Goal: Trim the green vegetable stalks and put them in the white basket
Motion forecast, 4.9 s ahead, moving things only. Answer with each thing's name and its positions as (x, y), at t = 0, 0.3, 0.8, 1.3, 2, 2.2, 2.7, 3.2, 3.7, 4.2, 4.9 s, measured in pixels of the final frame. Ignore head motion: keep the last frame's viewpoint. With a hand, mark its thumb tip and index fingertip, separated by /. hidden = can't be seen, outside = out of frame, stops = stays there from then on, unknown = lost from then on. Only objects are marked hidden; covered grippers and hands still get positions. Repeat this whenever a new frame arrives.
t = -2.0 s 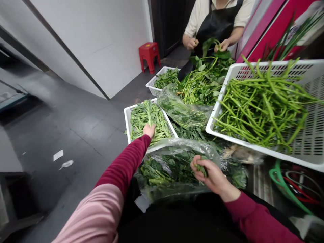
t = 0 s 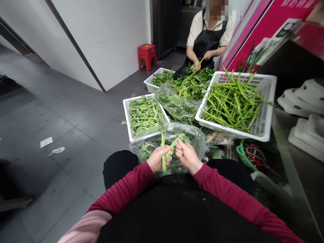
bunch of green vegetable stalks: (167, 147) (163, 144) (153, 140) (151, 107) (167, 150) (169, 149) (177, 152) (163, 146) (172, 151) (170, 152) (178, 156)
left hand: (171, 147)/(172, 150) (171, 147)/(167, 149) (159, 136)/(156, 139) (159, 113)/(160, 114) (170, 148)/(171, 155) (168, 147)/(170, 154) (178, 157)/(176, 160) (165, 143)/(168, 148) (171, 152)/(177, 160) (170, 150)/(173, 161) (177, 157)/(178, 168)
right hand: (178, 140)/(181, 147) (174, 156)/(172, 156) (185, 152)/(185, 147) (182, 141)/(181, 144) (172, 164)/(172, 165) (177, 154)/(178, 155) (184, 139)/(187, 146) (172, 159)/(172, 161) (182, 136)/(183, 139) (176, 152)/(177, 153) (187, 139)/(188, 142)

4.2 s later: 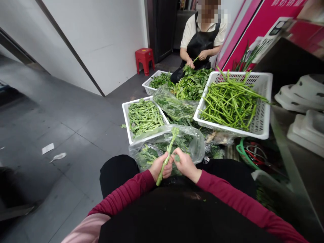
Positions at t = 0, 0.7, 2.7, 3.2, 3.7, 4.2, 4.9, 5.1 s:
bunch of green vegetable stalks: (168, 154) (176, 158) hidden hidden hidden hidden hidden hidden
short green vegetable stalk: hidden hidden (164, 146) (178, 149) (178, 148) (163, 146) (160, 142) (159, 142)
left hand: (168, 152)/(171, 162) (174, 158)/(176, 170) (157, 152)/(158, 146) (179, 163)/(176, 159) (180, 159)/(176, 156) (165, 147)/(168, 151) (163, 147)/(165, 154) (162, 150)/(161, 154)
right hand: (174, 153)/(175, 155) (184, 140)/(185, 143) (249, 160)/(247, 153) (182, 144)/(184, 149) (184, 141)/(187, 146) (174, 158)/(175, 158) (174, 158)/(175, 158) (183, 152)/(184, 145)

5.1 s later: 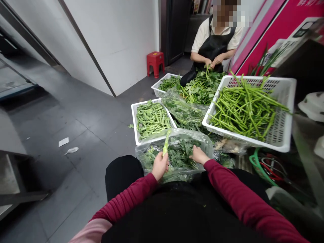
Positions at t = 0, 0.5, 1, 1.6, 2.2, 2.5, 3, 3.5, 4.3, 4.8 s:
short green vegetable stalk: (166, 144) (159, 111) hidden hidden hidden hidden hidden hidden hidden hidden
leafy green vegetable stalk: hidden hidden hidden (190, 157) (181, 152) (169, 148) (184, 151) (173, 151) (179, 156) (155, 132)
left hand: (169, 153)/(167, 157) (164, 123)/(163, 124) (167, 160)/(169, 162) (191, 165)/(194, 160) (187, 162)/(183, 165) (176, 152)/(176, 157) (184, 163)/(182, 161) (175, 152)/(179, 159) (181, 162)/(182, 165) (160, 134)/(159, 137)
right hand: (190, 157)/(191, 149) (188, 155)/(186, 150) (189, 155)/(186, 151) (190, 148)/(185, 150) (186, 166)/(180, 160) (189, 166)/(185, 164) (189, 146)/(192, 150) (186, 161)/(183, 162) (189, 153)/(186, 156) unknown

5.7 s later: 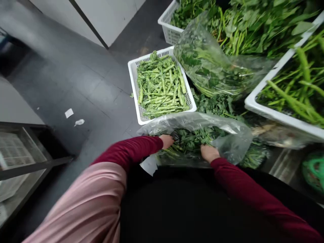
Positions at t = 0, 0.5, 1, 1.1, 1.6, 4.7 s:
pair of green vegetable stalks: hidden hidden (176, 153) (183, 155) (196, 185) outside
clear plastic bag of greens: (193, 138) (191, 139) (191, 140) (185, 141) stops
left hand: (170, 143)/(171, 143) (170, 152)/(171, 154) (166, 162)/(168, 155) (170, 168)/(171, 156) (200, 200)/(190, 183) outside
right hand: (205, 149)/(201, 149) (202, 180)/(202, 182) (203, 181)/(198, 173) (199, 179)/(195, 168) (227, 194)/(213, 178) (186, 222)/(179, 211)

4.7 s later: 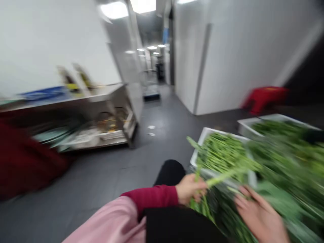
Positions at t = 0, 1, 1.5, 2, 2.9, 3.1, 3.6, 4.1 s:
pair of green vegetable stalks: (210, 177) (227, 175) (266, 193) (226, 161) (228, 142) (242, 155) (266, 195) (250, 197)
left hand: (208, 186)/(201, 185) (229, 187)/(218, 183) (270, 208)/(254, 200) (230, 168)/(222, 167) (233, 148)/(230, 149) (240, 162)/(237, 162) (256, 205)/(256, 200) (252, 201)/(248, 201)
right hand: (241, 185)/(238, 181) (270, 193)/(258, 197) unknown

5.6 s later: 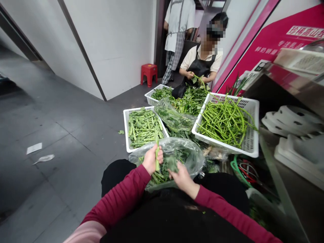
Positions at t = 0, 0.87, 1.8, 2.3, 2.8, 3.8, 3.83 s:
pair of green vegetable stalks: (157, 153) (173, 146) (136, 125) hidden hidden hidden hidden
left hand: (159, 145)/(162, 150) (172, 154)/(172, 154) (141, 126)/(139, 127) (160, 171)/(161, 172) (158, 166)/(160, 164) (175, 161)/(176, 166) (176, 162)/(176, 167)
right hand: (171, 171)/(170, 171) (178, 141)/(176, 142) (181, 152)/(180, 150) (188, 147)/(186, 143) (185, 151)/(184, 150) (185, 158)/(184, 155) (186, 156)/(186, 155)

